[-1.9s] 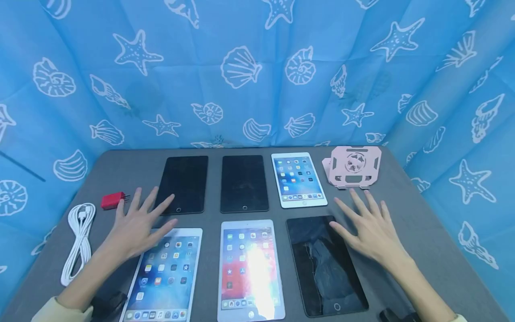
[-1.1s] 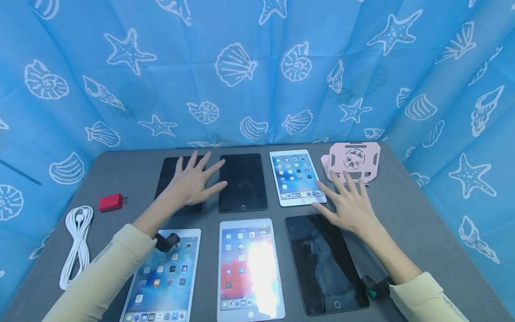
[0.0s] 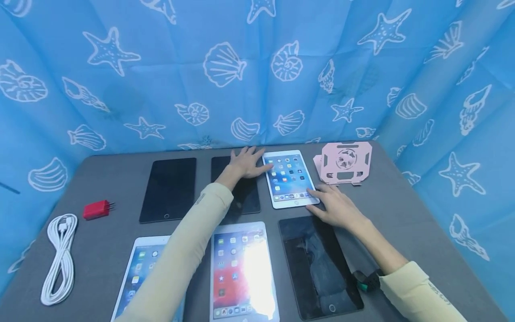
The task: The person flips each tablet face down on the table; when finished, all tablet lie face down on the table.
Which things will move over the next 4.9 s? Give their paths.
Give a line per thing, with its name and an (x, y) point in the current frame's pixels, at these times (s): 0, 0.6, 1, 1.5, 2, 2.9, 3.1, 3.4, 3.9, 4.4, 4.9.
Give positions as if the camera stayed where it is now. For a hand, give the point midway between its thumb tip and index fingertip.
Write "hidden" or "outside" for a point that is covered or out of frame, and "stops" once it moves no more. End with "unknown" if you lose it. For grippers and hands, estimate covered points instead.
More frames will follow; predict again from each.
white tablet with silver back: (290, 179) (290, 180) (290, 181) (290, 180) (291, 178) (290, 174) (292, 172) (295, 171) (293, 171) (280, 172) (273, 171)
left hand: (273, 157) (275, 168) unknown
right hand: (313, 198) (315, 198) (318, 199) (316, 198) (316, 192) (316, 183) (315, 182) (315, 180) (310, 180) (293, 186) (284, 195)

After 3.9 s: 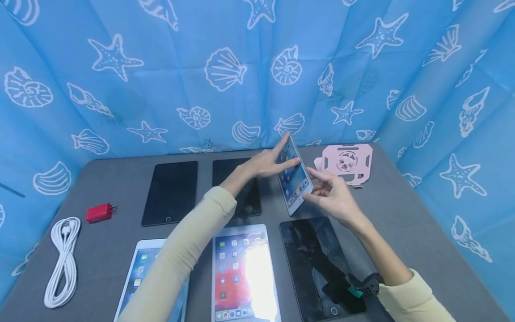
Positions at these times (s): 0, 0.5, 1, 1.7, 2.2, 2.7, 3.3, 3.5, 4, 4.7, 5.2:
white tablet with silver back: (294, 174) (281, 174) (273, 174) (276, 180) (284, 184) (286, 185) stops
left hand: (297, 145) (284, 139) (274, 144) (263, 161) (270, 167) (272, 170) (274, 172) (274, 172) (275, 171) (261, 167) (226, 172)
right hand: (310, 182) (293, 188) (285, 197) (292, 202) (300, 204) (303, 204) (304, 204) (305, 204) (304, 204) (283, 204) (255, 208)

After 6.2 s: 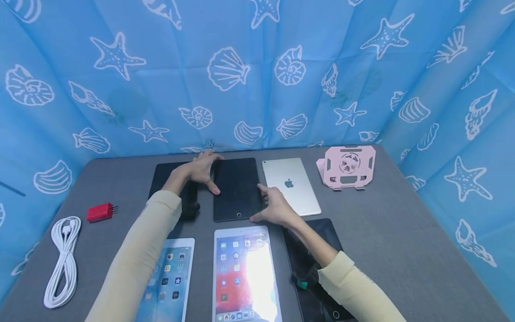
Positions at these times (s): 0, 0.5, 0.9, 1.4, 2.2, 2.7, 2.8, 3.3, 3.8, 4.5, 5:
black tablet with gray back: (237, 189) (239, 188) (245, 188) (242, 190) (237, 188) (243, 182) (243, 178) (236, 176) (223, 177) (218, 179) (233, 184)
left hand: (228, 175) (228, 175) (236, 176) (232, 173) (228, 174) (237, 170) (240, 168) (240, 149) (223, 147) (208, 156) (218, 170)
right hand: (259, 201) (262, 200) (261, 195) (265, 203) (259, 200) (260, 186) (257, 183) (241, 183) (233, 200) (231, 203) (247, 203)

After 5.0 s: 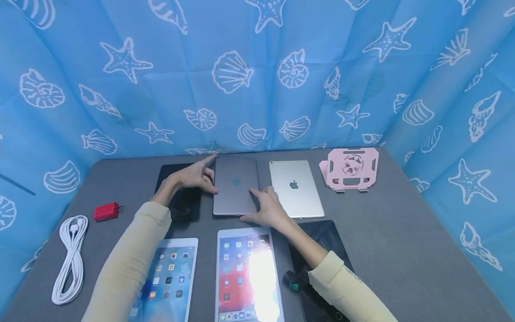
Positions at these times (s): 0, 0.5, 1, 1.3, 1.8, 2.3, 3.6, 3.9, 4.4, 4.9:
left hand: (222, 171) (224, 173) (226, 174) (226, 174) (225, 176) (224, 176) (163, 175) (167, 177) (170, 178) (172, 178)
right hand: (250, 204) (252, 205) (253, 205) (253, 205) (253, 206) (252, 203) (206, 203) (200, 210) stops

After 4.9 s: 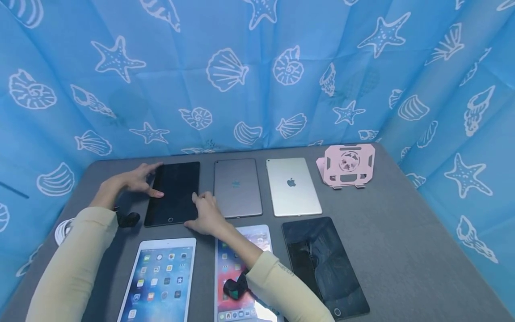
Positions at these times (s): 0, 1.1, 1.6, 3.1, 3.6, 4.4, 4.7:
black tablet with gray back: (173, 193) (172, 192) (174, 192) (175, 181) (167, 180) (159, 188) (164, 191)
left hand: (168, 178) (165, 176) (169, 176) (177, 154) (163, 158) (146, 167) (150, 174)
right hand: (194, 208) (200, 204) (199, 205) (172, 192) (168, 205) (176, 216) (183, 217)

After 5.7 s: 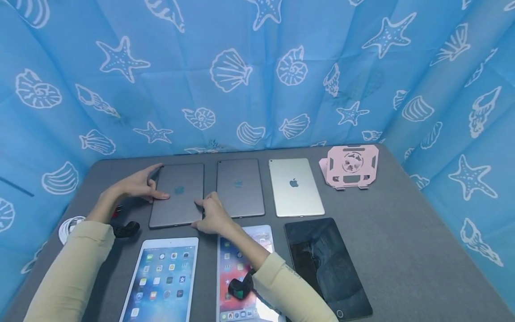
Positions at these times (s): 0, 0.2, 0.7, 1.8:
left hand: (170, 178) (171, 178) (172, 179) (223, 201)
right hand: (198, 212) (199, 212) (201, 209) (238, 226)

